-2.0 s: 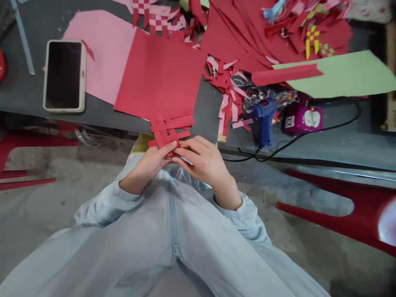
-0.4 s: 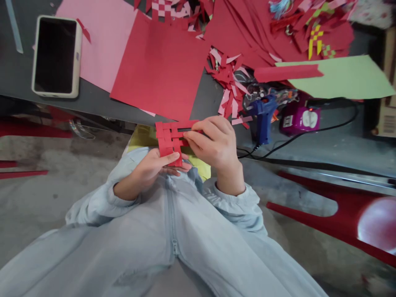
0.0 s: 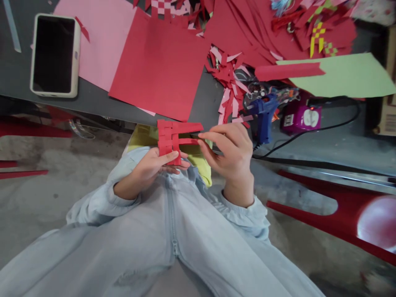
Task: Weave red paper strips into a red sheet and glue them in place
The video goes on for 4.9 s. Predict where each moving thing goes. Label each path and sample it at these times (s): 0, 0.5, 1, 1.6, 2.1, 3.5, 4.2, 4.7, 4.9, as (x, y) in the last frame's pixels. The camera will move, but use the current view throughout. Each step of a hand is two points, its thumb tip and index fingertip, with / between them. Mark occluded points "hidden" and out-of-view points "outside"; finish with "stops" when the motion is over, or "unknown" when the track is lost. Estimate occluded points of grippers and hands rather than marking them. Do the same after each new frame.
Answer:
red woven paper strip piece: (172, 139) (176, 140) (178, 144) (181, 144) (178, 148) (179, 174) (196, 167) (187, 166) (184, 166)
left hand: (181, 151)/(186, 155) (182, 155)/(187, 160) (185, 157)/(187, 160) (187, 158)/(188, 163) (186, 157)/(185, 160) (187, 189)/(181, 184) (194, 194)/(181, 195) (191, 184)/(184, 180) (189, 182)/(183, 177)
right hand: (201, 140)/(198, 138) (183, 152)/(177, 157) (184, 147)/(187, 163) (188, 141)/(190, 160) (189, 150)/(185, 154) (184, 173)/(183, 170) (202, 158)/(203, 159) (196, 159)/(193, 167) (194, 159)/(191, 168)

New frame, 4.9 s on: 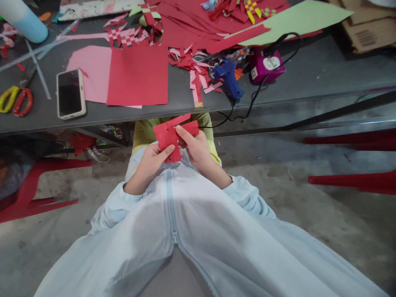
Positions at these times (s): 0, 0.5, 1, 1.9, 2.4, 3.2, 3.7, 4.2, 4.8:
red woven paper strip piece: (172, 136) (170, 135) (168, 134) (166, 135) (167, 137) (172, 137) (170, 143) stops
left hand: (177, 145)/(178, 150) (176, 145)/(178, 150) (176, 144)/(178, 149) (172, 143)/(175, 146) (174, 145)/(176, 143) (168, 143)/(167, 135) (165, 144)/(169, 136) (162, 145)/(170, 142) (164, 145)/(167, 143)
right hand: (176, 125)/(180, 138) (174, 126)/(179, 141) (171, 128)/(178, 146) (168, 129)/(177, 146) (169, 127)/(177, 140) (171, 130)/(175, 135) (167, 144)/(167, 143) (167, 146)/(166, 144) (166, 145)/(167, 147)

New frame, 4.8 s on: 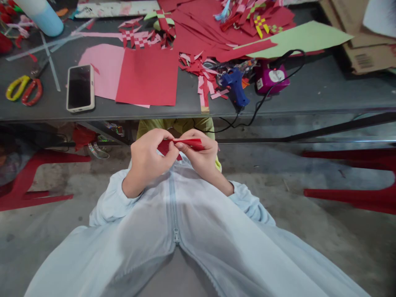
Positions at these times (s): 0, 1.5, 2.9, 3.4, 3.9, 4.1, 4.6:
red woven paper strip piece: (176, 144) (177, 142) (181, 135) (179, 138) (173, 136) stops
left hand: (171, 144)/(173, 142) (172, 142)/(170, 140) (189, 147)/(183, 143) (176, 136)/(169, 139) (174, 135)/(171, 133) (176, 137)/(175, 132) (175, 139)/(178, 133)
right hand: (174, 144)/(174, 146) (178, 139)/(176, 143) (189, 124)/(188, 130) (185, 126)/(186, 131) (181, 132)/(180, 133) stops

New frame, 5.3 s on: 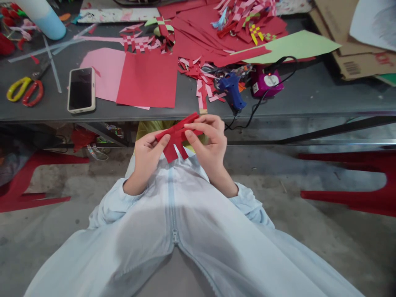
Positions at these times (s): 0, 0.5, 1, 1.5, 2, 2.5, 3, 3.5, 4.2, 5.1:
red woven paper strip piece: (176, 134) (171, 132) (172, 132) (174, 135) (176, 136) (176, 136) (174, 135) (174, 136) (176, 140) (178, 152)
left hand: (170, 135)/(169, 131) (165, 129)/(164, 129) (166, 130)/(166, 130) (169, 131)/(167, 131) (169, 133)/(171, 140) (175, 137)/(175, 140) (171, 135)/(173, 144) unknown
right hand: (188, 129)/(185, 127) (175, 140)/(176, 146) (174, 141)/(176, 148) (172, 139)/(176, 145) (173, 141)/(176, 143) (174, 139)/(178, 144) (168, 157)/(172, 153) (170, 156)/(173, 155) (181, 136)/(172, 136) (175, 146)/(181, 149)

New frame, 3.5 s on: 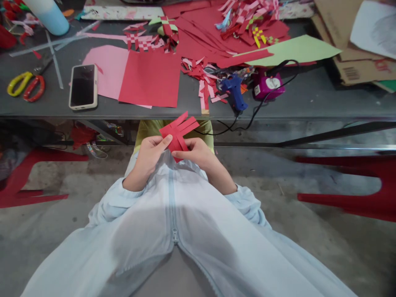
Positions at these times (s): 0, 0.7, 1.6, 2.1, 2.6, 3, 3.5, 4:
red woven paper strip piece: (176, 135) (178, 139) (179, 151) (179, 149) (178, 149) (175, 140) stops
right hand: (171, 155)/(174, 154) (183, 135)/(173, 135) (176, 145)/(183, 149) (177, 140)/(182, 146) (175, 141)/(180, 147) (182, 139)/(186, 144) (177, 148)/(183, 148) (177, 149)/(184, 148)

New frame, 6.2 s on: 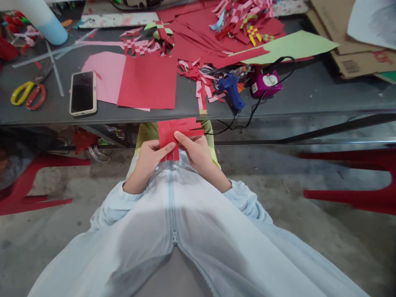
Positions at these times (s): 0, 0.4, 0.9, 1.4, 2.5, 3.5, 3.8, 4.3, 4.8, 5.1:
left hand: (178, 145)/(174, 148) (177, 145)/(174, 146) (172, 142)/(164, 147) (172, 143)/(166, 145) (175, 145)/(167, 148) (177, 145)/(171, 155) (175, 145)/(169, 156) (176, 145)/(169, 156) (177, 148)/(172, 154) (177, 148)/(173, 155)
right hand: (175, 133)/(175, 135) (174, 134)/(174, 138) (173, 135)/(178, 146) (175, 132)/(178, 142) (166, 151)/(172, 153) (182, 128)/(184, 144) (176, 134)/(180, 148) (176, 133)/(180, 147) (170, 146)/(173, 141) (172, 142)/(176, 140)

